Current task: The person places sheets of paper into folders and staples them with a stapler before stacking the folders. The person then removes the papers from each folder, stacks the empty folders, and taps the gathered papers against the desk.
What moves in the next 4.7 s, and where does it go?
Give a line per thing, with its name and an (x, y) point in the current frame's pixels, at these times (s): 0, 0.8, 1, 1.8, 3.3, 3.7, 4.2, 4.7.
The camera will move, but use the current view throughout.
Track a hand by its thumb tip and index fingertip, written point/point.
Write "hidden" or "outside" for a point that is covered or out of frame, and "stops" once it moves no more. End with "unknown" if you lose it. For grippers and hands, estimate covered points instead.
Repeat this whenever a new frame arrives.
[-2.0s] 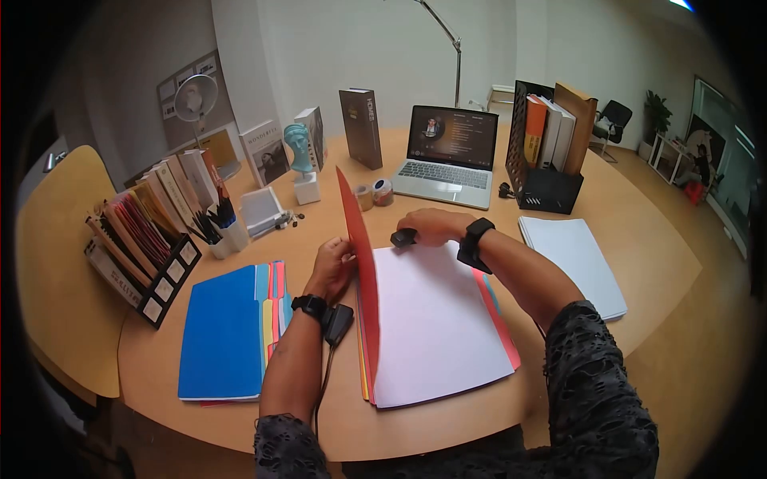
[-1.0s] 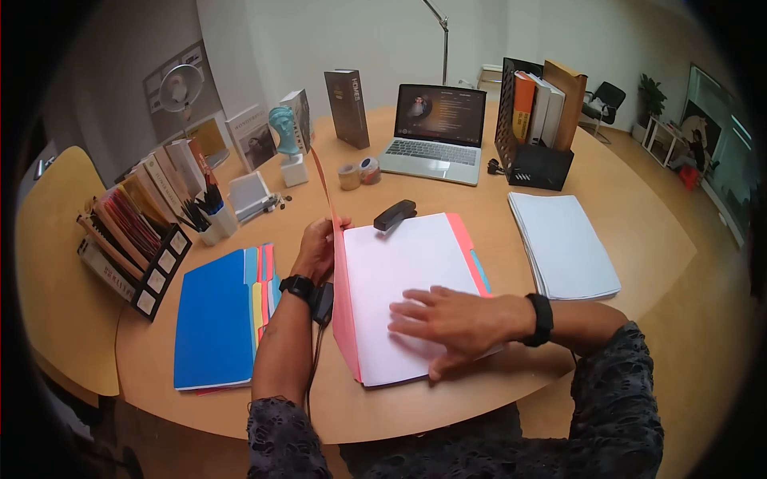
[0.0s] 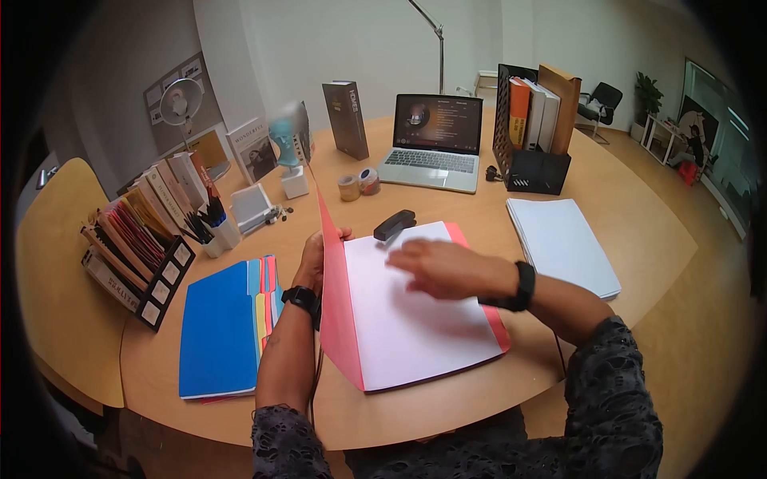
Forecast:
black stapler: (394, 226) (383, 238) (382, 239) (421, 200) stops
red folder with white label: (343, 303) (346, 309) (346, 308) (417, 295) (213, 328) (217, 335) stops
blue folder: hidden hidden hidden (420, 305) (420, 305) (420, 305) (416, 298) (398, 301)
left hand: (336, 227)/(346, 232) (338, 231)/(345, 235) (341, 231)/(348, 236) (341, 231)/(347, 225) (170, 320)/(173, 324) (331, 247)/(325, 228) (362, 246)/(367, 232) (336, 230)/(344, 226)
right hand: (409, 291)/(394, 268) (391, 244)/(380, 237) (388, 242)/(381, 236) (456, 205)/(458, 208) (465, 226)/(461, 236) (469, 215)/(466, 223) (463, 217)/(456, 223) (467, 228)/(471, 223)

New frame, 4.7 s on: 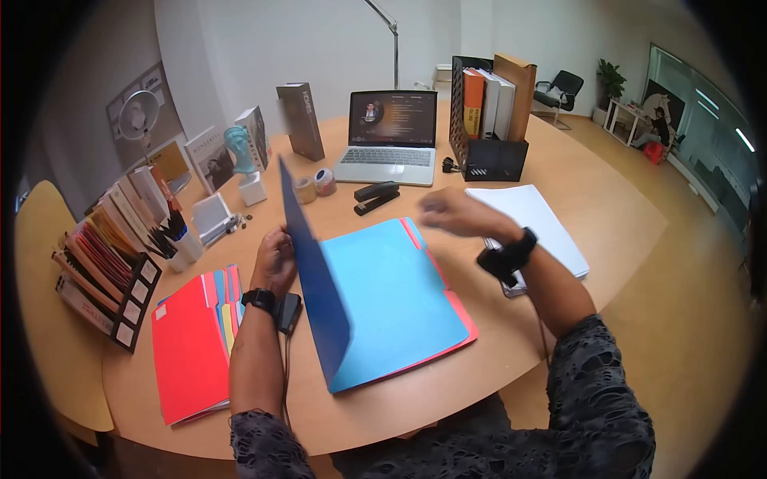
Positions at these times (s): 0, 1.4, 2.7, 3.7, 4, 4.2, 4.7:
blue folder: (360, 299) (327, 304) (294, 311) (297, 312) (295, 311) (279, 313) (287, 315)
white paper sheets: (537, 225) (520, 220) (374, 299) stops
left hand: (292, 233)/(300, 228) (271, 268)/(280, 265) (284, 227)/(292, 230) (284, 227)/(295, 228) (283, 228)/(294, 229) stops
right hand: (421, 220)/(426, 216) (524, 206)/(522, 209) (413, 272)/(413, 271) (417, 271)/(426, 274) (424, 264)/(432, 269) (413, 215)/(415, 215) (376, 200)/(365, 191)

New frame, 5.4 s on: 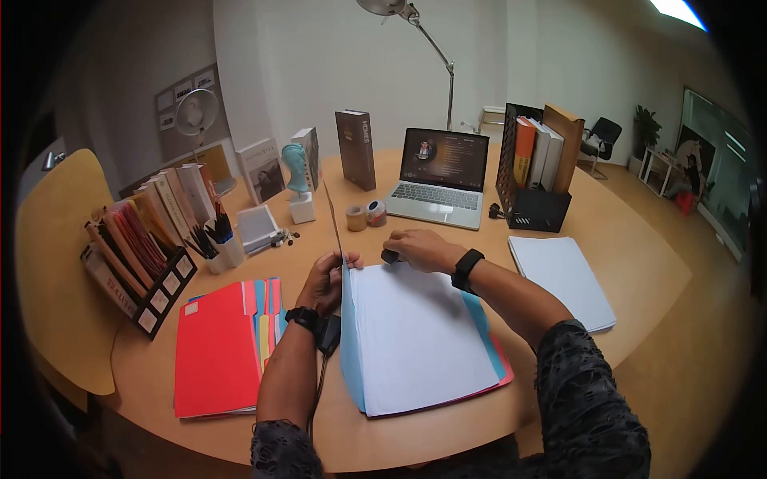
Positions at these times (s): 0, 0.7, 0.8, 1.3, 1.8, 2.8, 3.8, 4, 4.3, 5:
black stapler: (393, 254) (391, 266) (391, 268) (424, 233) (431, 233) stops
blue folder: (351, 335) (354, 337) (357, 331) (399, 313) (424, 330) (242, 312) (214, 351) stops
plain red folder: (502, 369) (502, 369) (502, 369) (502, 369) (502, 369) (502, 369) (502, 369) (502, 369) (443, 340) (399, 350)
left hand: (340, 252)/(350, 255) (344, 254)/(352, 258) (343, 256)/(350, 260) (349, 261)/(354, 255) (354, 260)/(362, 254) (198, 274)/(207, 271) (389, 292)/(385, 272) (387, 291)/(386, 277) (365, 276)/(371, 258) (356, 256)/(363, 252)
right hand: (404, 254)/(392, 250) (399, 263)/(395, 262) (398, 268)/(394, 266) (435, 228)/(430, 221) (468, 258)/(463, 267) (480, 258)/(475, 269) (478, 261)/(472, 270) (477, 260)/(471, 270) (466, 231)/(448, 239) (528, 289)/(542, 271)

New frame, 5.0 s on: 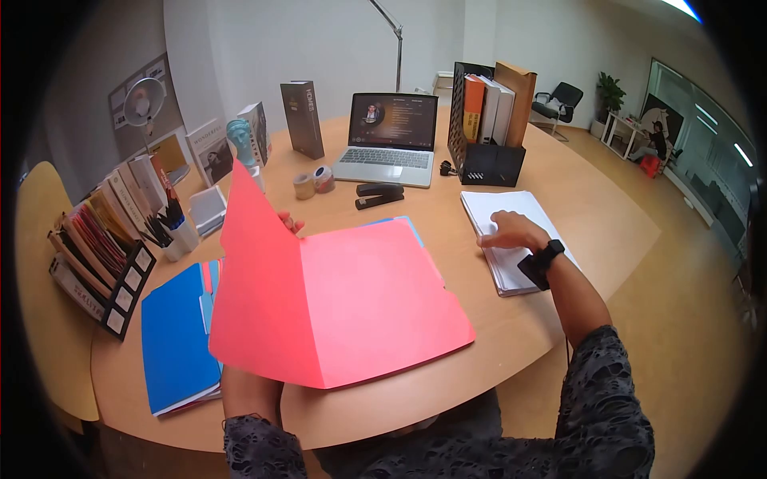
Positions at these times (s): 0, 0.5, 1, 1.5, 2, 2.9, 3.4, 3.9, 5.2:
plain red folder: (330, 305) (327, 304) (327, 307) (278, 306) (280, 312) (285, 309) (285, 308) (286, 308) (294, 309)
white paper sheets: (518, 234) (519, 232) (510, 228) (374, 257) (378, 294) (377, 297) stops
left hand: (300, 221)/(307, 217) (316, 221)/(322, 218) (319, 220)/(327, 217) (276, 230)/(285, 227) (275, 235)/(283, 233) (285, 230)/(294, 229) (290, 230)/(298, 231) (294, 229)/(302, 229) (290, 225)/(303, 225)
right hand: (483, 242)/(497, 224) (487, 247)/(498, 227) (518, 219)/(516, 214) (434, 222)/(427, 222) (432, 269)/(428, 268) (415, 266)/(421, 268) (413, 267)/(424, 277) (418, 267)/(430, 276) (379, 184)/(371, 170)

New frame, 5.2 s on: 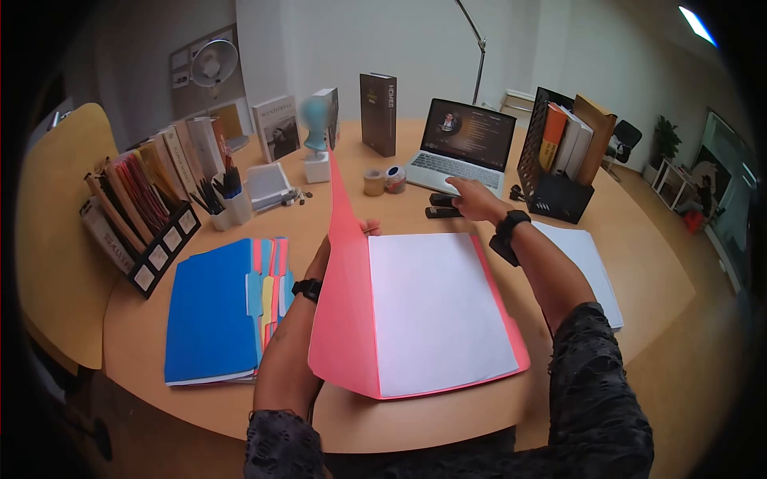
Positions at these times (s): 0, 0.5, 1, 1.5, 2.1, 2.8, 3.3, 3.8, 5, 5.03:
black stapler: (446, 206) (414, 218) (408, 220) (405, 232) (413, 226) (452, 213) stops
plain red folder: (350, 309) (354, 310) (365, 309) (369, 313) (346, 304) (433, 301) (461, 271) (207, 269) (214, 312) (214, 312)
left hand: (360, 221)/(373, 223) (361, 222)/(374, 222) (357, 216)/(371, 219) (359, 221)/(370, 224) (366, 222)/(376, 226) (371, 228)/(377, 216) (398, 256)/(403, 251) (166, 281)/(175, 266) (407, 368)/(419, 305) (408, 368)/(419, 305)
right hand: (456, 198)/(450, 181) (424, 214)/(414, 206) (419, 222)/(403, 213) (413, 234)/(403, 229) (420, 225)/(418, 224) (507, 224)/(500, 222) (513, 242)/(504, 240) (508, 249)/(502, 259) stops

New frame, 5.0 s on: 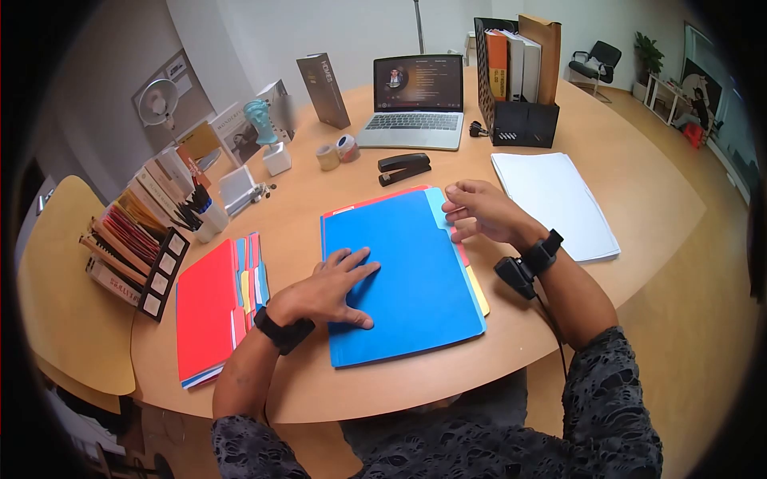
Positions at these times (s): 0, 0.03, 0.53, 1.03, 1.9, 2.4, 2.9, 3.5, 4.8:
blue folder: (401, 278) (401, 278) (401, 267) (384, 265) (341, 278) (341, 277) (302, 284) (293, 287) (317, 280)
white paper sheets: (557, 204) (557, 204) (557, 204) (557, 204) (552, 195) (539, 198) (402, 209) (409, 260) (400, 268)
left hand: (368, 330)/(373, 266) (368, 330)/(372, 265) (365, 285)/(353, 236) (324, 219)/(334, 200) (296, 206)/(306, 208) (288, 225)/(304, 221) (275, 132)/(290, 131) (276, 171)/(291, 169) (305, 203)/(322, 198)
right hand: (447, 189)/(445, 201) (447, 189)/(444, 201) (432, 226)/(430, 225) (420, 213)/(403, 215) (517, 221)/(527, 193) (546, 191)/(546, 186) (466, 179)/(456, 171) (440, 242)/(444, 244) (429, 242)/(436, 242)

